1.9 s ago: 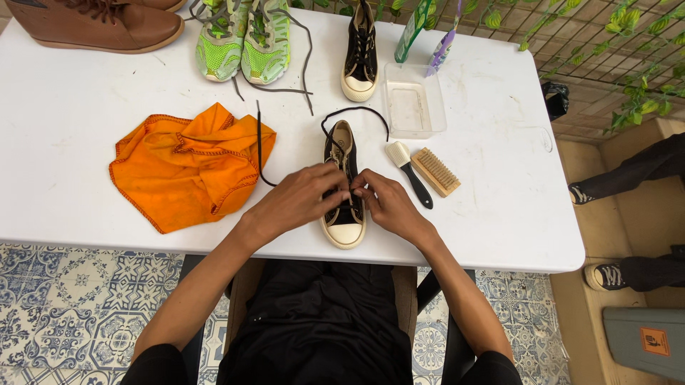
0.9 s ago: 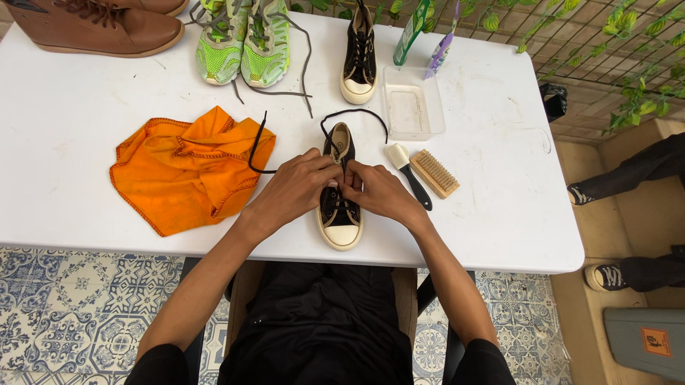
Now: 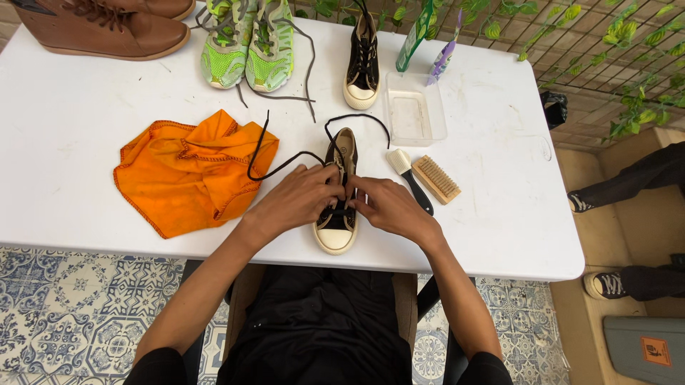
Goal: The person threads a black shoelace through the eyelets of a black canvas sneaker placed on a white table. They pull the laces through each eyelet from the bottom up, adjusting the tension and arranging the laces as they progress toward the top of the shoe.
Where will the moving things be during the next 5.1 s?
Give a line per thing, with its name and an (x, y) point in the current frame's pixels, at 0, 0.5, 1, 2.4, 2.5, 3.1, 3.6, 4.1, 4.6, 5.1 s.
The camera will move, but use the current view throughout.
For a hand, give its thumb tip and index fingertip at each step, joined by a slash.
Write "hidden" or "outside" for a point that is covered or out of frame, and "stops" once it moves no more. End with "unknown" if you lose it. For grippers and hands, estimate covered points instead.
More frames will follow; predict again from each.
black shoelace: (337, 188) (338, 191) (331, 199) (319, 169) (318, 168) (329, 196) (333, 192) (332, 192) (335, 192) (337, 194)
left hand: (332, 199)/(338, 202) (324, 196)/(336, 194) (329, 211)/(331, 210) (278, 40)/(286, 52) (257, 24)/(272, 33) (319, 201)/(312, 201) (328, 196)/(330, 199) (319, 199)/(319, 199) (325, 205)/(325, 204) (330, 202)/(327, 205)
right hand: (357, 204)/(346, 194) (356, 198)/(356, 203) (346, 183)/(353, 198) (338, 193)/(349, 195) (338, 192)/(349, 196) (338, 192)/(347, 197) (338, 194)/(348, 196) (339, 193)/(347, 198) (346, 199)/(344, 200) (342, 203)/(339, 201)

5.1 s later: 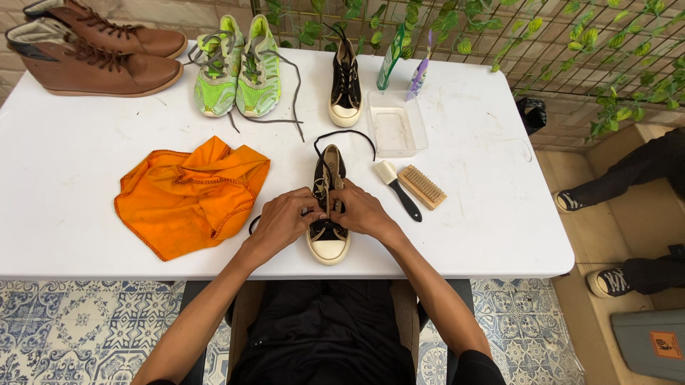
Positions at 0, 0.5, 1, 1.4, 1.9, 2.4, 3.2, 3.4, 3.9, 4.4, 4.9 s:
black shoelace: (326, 207) (328, 207) (340, 191) (340, 184) (335, 185) (321, 175) (328, 191) (328, 193) (334, 190) (331, 183) (337, 186)
left hand: (319, 216)/(317, 218) (330, 212)/(320, 213) (322, 210)/(313, 211) (336, 193)/(335, 191) (320, 180)/(333, 176) (306, 109)/(307, 113) (329, 195)/(314, 202) (320, 198)/(314, 207) (317, 201)/(308, 208) (317, 201)/(319, 199) (317, 205)/(319, 205)
right hand: (332, 215)/(329, 214) (331, 218)/(332, 211) (380, 168)/(379, 162) (358, 146)/(363, 145) (331, 203)/(332, 195) (324, 219)/(330, 220) (333, 199)/(333, 200) (332, 200)/(329, 199) (335, 179)/(333, 185) (333, 179)/(334, 180) (345, 165)/(343, 168)

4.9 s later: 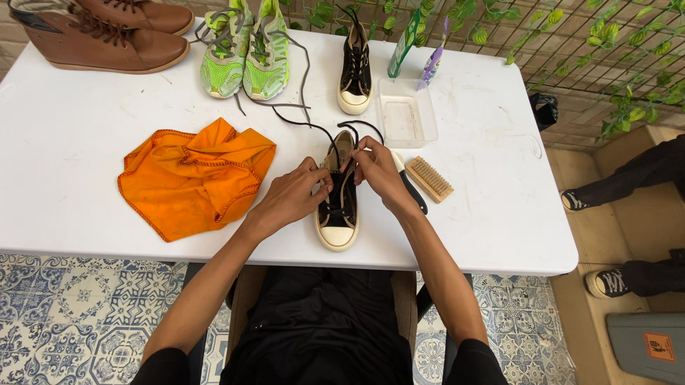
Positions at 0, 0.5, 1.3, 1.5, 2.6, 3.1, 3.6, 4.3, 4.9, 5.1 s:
black shoelace: (345, 173) (355, 184) (357, 202) (356, 203) (354, 202) (354, 201) (351, 200) (331, 175) (336, 181) (340, 185)
left hand: (324, 191)/(325, 191) (335, 191)/(338, 193) (339, 201)/(343, 186) (339, 200)/(343, 197) (342, 197)/(348, 198) (341, 198)/(347, 198) (342, 197)/(348, 197) (281, 137)/(284, 138) (335, 176)/(340, 170) (343, 195)/(340, 196)
right hand: (353, 151)/(351, 155) (407, 115)/(401, 116) (393, 174)/(375, 166) (373, 189)/(372, 197) (365, 203)/(376, 213) (367, 203)/(378, 210) (359, 199)/(367, 208) (359, 191)/(365, 197) stops

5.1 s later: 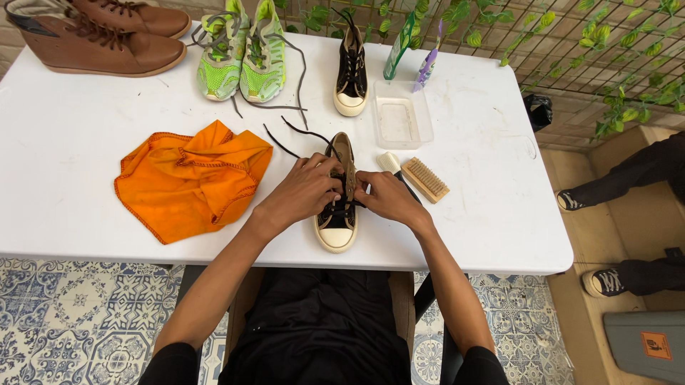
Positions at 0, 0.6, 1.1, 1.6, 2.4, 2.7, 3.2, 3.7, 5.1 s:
black shoelace: (336, 186) (327, 174) (331, 165) (331, 165) (336, 188) (337, 189) (347, 195) (347, 197) (331, 182)
left hand: (339, 196)/(337, 197) (312, 161)/(308, 160) (323, 162)/(328, 164) (321, 153)/(330, 151) (269, 118)/(279, 117) (292, 138)/(293, 124) (343, 189)/(343, 193) (340, 188)/(343, 190) (295, 145)/(301, 132)
right hand: (356, 190)/(360, 198) (359, 190)/(365, 197) (343, 166)/(342, 162) (344, 159)/(344, 132) (469, 90)/(435, 85) (403, 152)/(385, 163) (374, 191)/(374, 203) (368, 195)/(366, 205) (357, 185)/(363, 194)

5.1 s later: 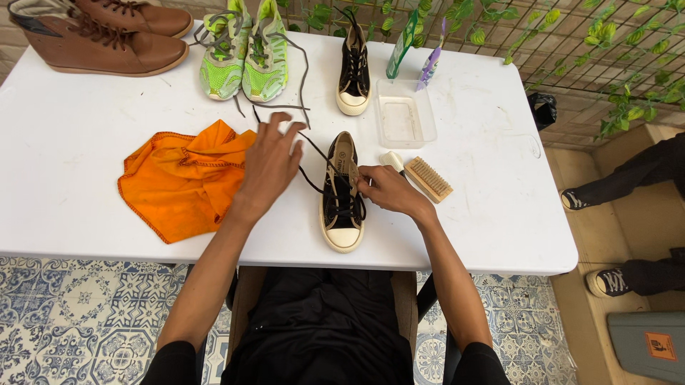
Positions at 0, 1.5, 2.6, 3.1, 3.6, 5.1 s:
black shoelace: (334, 182) (342, 188) (325, 177) (321, 200) (326, 190) (333, 190)
left hand: (297, 144)/(303, 132) (341, 187)/(341, 184) (286, 130)/(290, 125) (264, 121)/(266, 105) (320, 190)/(331, 182) (331, 190)/(330, 195)
right hand: (360, 185)/(365, 194) (357, 193)/(348, 187) (339, 188)/(336, 168) (357, 170)/(354, 162) (345, 160)/(342, 175) (356, 187)/(350, 179)

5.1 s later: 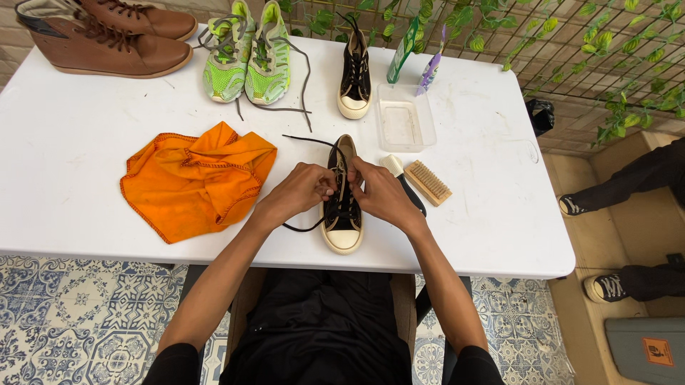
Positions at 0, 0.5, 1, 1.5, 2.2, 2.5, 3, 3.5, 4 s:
black shoelace: (334, 192) (337, 193) (335, 194) (341, 185) (342, 185) (337, 191) (343, 178) stops
right hand: (357, 189)/(351, 181) (350, 191)/(348, 191) (346, 196)/(344, 196) (371, 156)/(369, 140) (355, 163)/(356, 165) (343, 191)/(342, 189) (360, 164)/(356, 163) (349, 170)/(350, 174) (345, 189)/(344, 190)

